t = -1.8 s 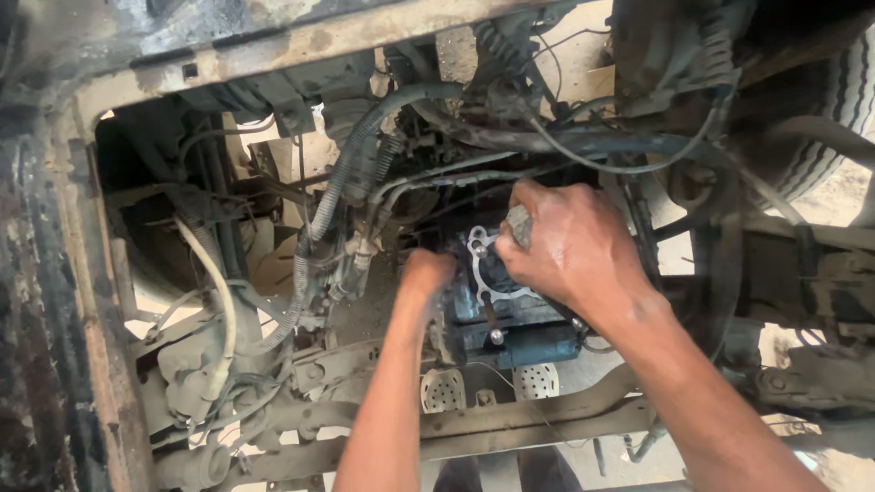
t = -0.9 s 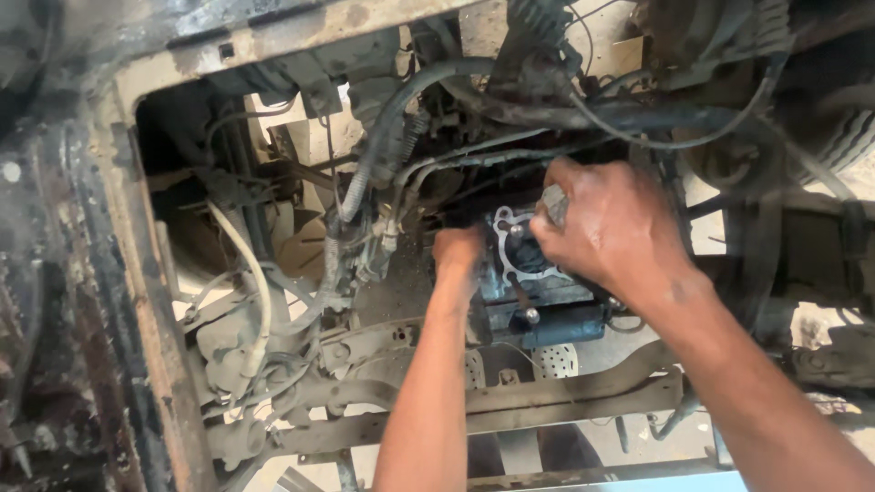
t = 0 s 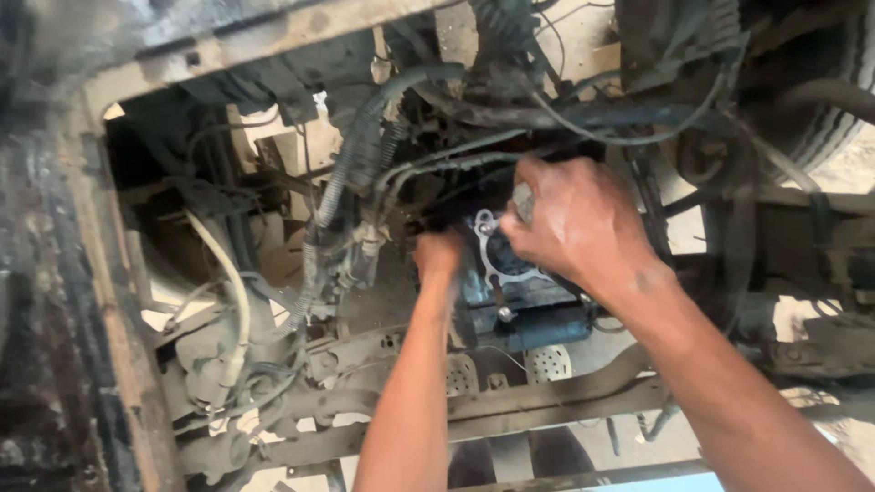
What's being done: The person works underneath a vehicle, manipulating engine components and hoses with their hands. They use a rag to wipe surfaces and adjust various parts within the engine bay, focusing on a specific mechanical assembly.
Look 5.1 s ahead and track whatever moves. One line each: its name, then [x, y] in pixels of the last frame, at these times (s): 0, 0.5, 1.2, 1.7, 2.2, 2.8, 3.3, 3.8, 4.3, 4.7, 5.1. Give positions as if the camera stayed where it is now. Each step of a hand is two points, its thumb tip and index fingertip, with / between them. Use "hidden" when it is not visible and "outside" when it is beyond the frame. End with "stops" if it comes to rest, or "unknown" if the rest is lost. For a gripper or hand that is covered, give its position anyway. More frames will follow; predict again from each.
grey rag: [522, 202] [516, 202] [514, 203] [519, 202] [516, 205] [519, 203] [520, 198] [525, 189] [528, 183] [526, 188] [525, 172]
left hand: [452, 228]/[445, 240] [451, 237]/[453, 245] [445, 224]/[435, 237] [470, 247]/[462, 259] [477, 263]/[466, 276] [493, 245]/[480, 254] [452, 237]/[449, 241] [430, 240]/[435, 201] [461, 212]/[462, 189] [457, 218]/[467, 193] [460, 210]/[473, 189]
right hand: [509, 212]/[533, 193] [501, 216]/[524, 187] [504, 218]/[524, 189] [506, 212]/[528, 189] [507, 216]/[528, 190] [505, 215]/[528, 193] [502, 215]/[524, 187] [509, 203]/[521, 170] [513, 195]/[525, 171] [513, 200]/[517, 170] [513, 198]/[531, 162]

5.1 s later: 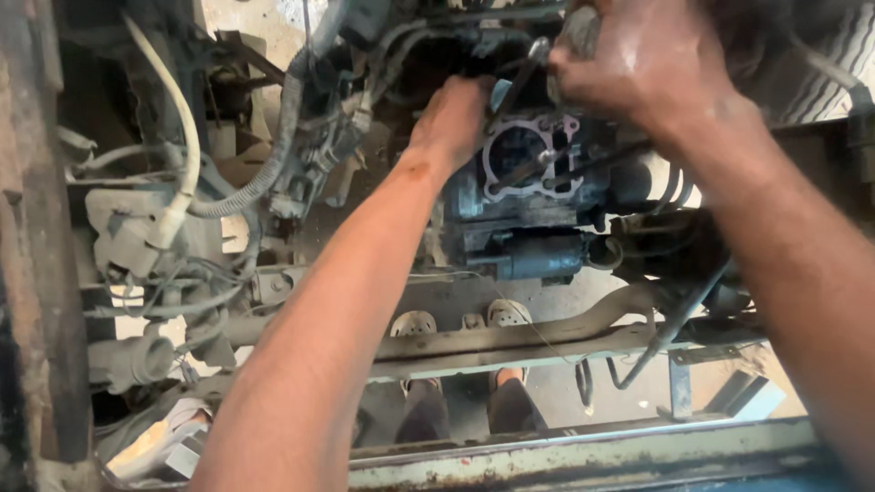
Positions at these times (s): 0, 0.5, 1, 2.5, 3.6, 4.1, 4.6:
grey rag: [580, 36] [598, 28] [628, 11] outside [664, 9] [671, 13] [673, 8]
left hand: [476, 114]/[494, 90] [473, 129]/[490, 107] [464, 121]/[483, 97] [455, 149]/[476, 130] [478, 158]/[489, 136] [489, 175]/[498, 174] [475, 129]/[458, 112]
right hand: [561, 66]/[586, 28] [575, 43]/[602, 0] outside outside outside outside outside

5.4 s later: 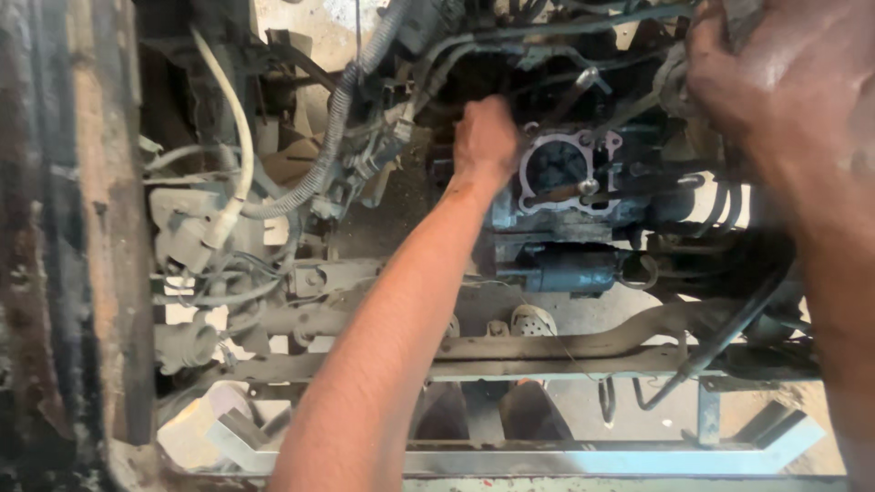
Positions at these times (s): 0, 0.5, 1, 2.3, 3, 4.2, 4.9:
grey rag: [681, 66] [684, 57] [677, 60] [684, 76] [672, 58] [759, 143] [573, 358]
left hand: [507, 120]/[507, 118] [510, 156]/[509, 144] [510, 170]/[507, 164] [519, 144]/[512, 144] [514, 160]/[509, 154] [500, 209]/[496, 206] [512, 217]/[495, 208]
right hand: [711, 15]/[762, 27] [710, 9]/[748, 18] [706, 13]/[759, 44] [709, 26]/[751, 23] [700, 16]/[749, 10] [786, 54]/[804, 28] [549, 311]/[546, 271]

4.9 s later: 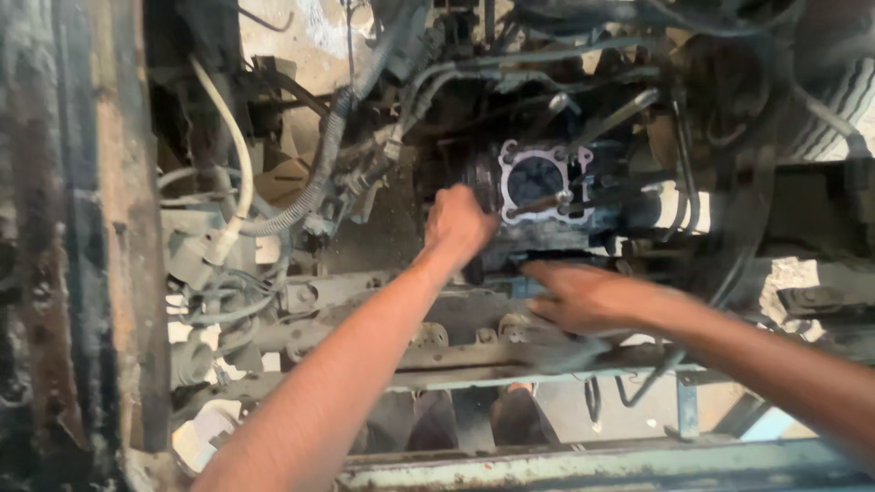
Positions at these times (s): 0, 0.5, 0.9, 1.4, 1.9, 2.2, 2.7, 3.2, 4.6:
grey rag: [554, 348] [485, 271] [483, 264] [491, 269] [495, 270] [493, 280] [488, 274] [493, 262] [489, 274]
left hand: [492, 214]/[475, 206] [496, 209]/[474, 206] [503, 222]/[496, 230] [497, 215]/[488, 221] [507, 216]/[499, 243] [507, 219]/[502, 244] [505, 232]/[504, 241] [510, 223]/[509, 227] [494, 212]/[480, 218]
right hand: [530, 304]/[526, 266] [500, 261]/[507, 260] [497, 247]/[509, 252] [509, 242]/[510, 238] [507, 240]/[505, 248] [512, 253]/[511, 256] [509, 248]/[510, 255] [507, 245]/[517, 240] [499, 252]/[514, 246]

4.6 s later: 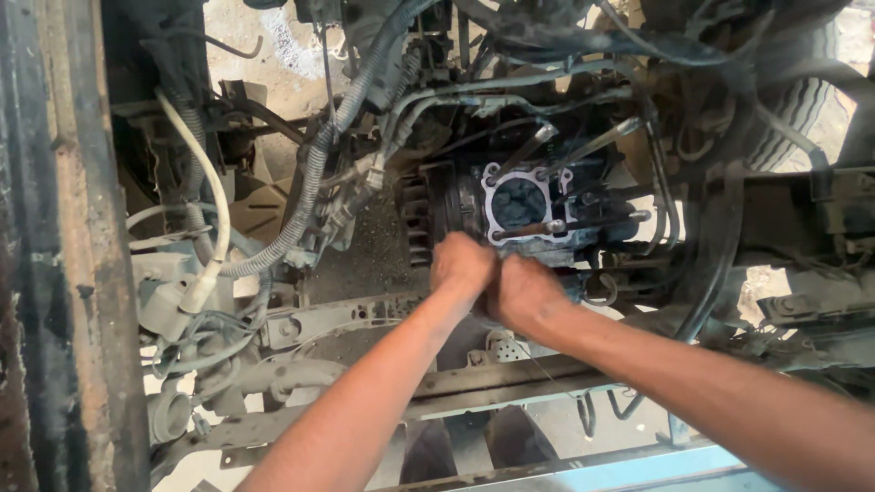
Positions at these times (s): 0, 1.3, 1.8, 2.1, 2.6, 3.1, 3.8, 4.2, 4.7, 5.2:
grey rag: [485, 309] [484, 304] [499, 314] [492, 313] [488, 304] [478, 306] [469, 294] [474, 296] [464, 290] [451, 308]
left hand: [486, 247]/[471, 252] [491, 244]/[474, 245] [498, 256]/[477, 265] [495, 242]/[466, 257] [492, 250]/[457, 254] [493, 253]/[449, 245] [473, 233]/[447, 244] [473, 231]/[447, 242] [467, 236]/[457, 243] [430, 200]/[437, 173]
right hand: [494, 286]/[508, 279] [489, 280]/[487, 268] [498, 288]/[494, 280] [481, 268]/[489, 272] [504, 282]/[495, 279] [473, 282]/[462, 270] [483, 264]/[469, 274] [482, 262]/[470, 267] [481, 259]/[472, 269] [446, 304]/[455, 290]

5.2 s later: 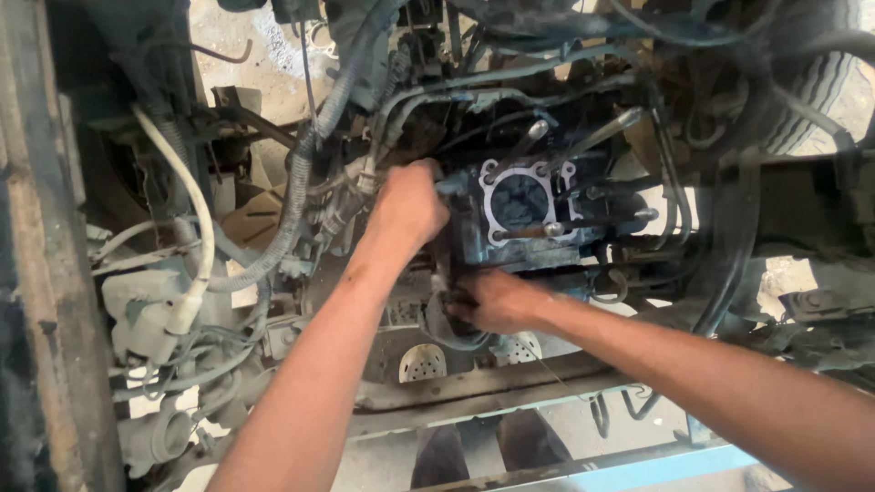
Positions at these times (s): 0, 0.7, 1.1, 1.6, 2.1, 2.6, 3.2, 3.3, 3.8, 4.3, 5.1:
grey rag: [454, 314] [445, 313] [453, 307] [546, 312] [626, 265] [683, 50] [673, 60] [666, 60] [656, 74] [650, 77] [640, 84]
flat metal scraper: [451, 183] [465, 167] [465, 168] [468, 166] [486, 170] [484, 168] [490, 175] [491, 174] [474, 174] [474, 173] [473, 180]
left hand: [427, 205]/[434, 176] [460, 184]/[460, 152] [460, 187]/[456, 164] [451, 182]/[457, 164] [465, 187]/[481, 145] [455, 190]/[476, 142] [454, 201]/[485, 154] [460, 189]/[483, 167] [462, 192]/[465, 171] [460, 196]/[467, 163] [455, 207]/[469, 167]
right hand: [448, 311]/[458, 295] [447, 309]/[458, 298] [455, 294]/[463, 284] [529, 295]/[518, 295] [615, 203]/[568, 191] [763, 8]/outside [735, 33]/outside [732, 32]/outside [717, 50]/[723, 21] [699, 47]/[697, 20] [686, 45]/[689, 36]

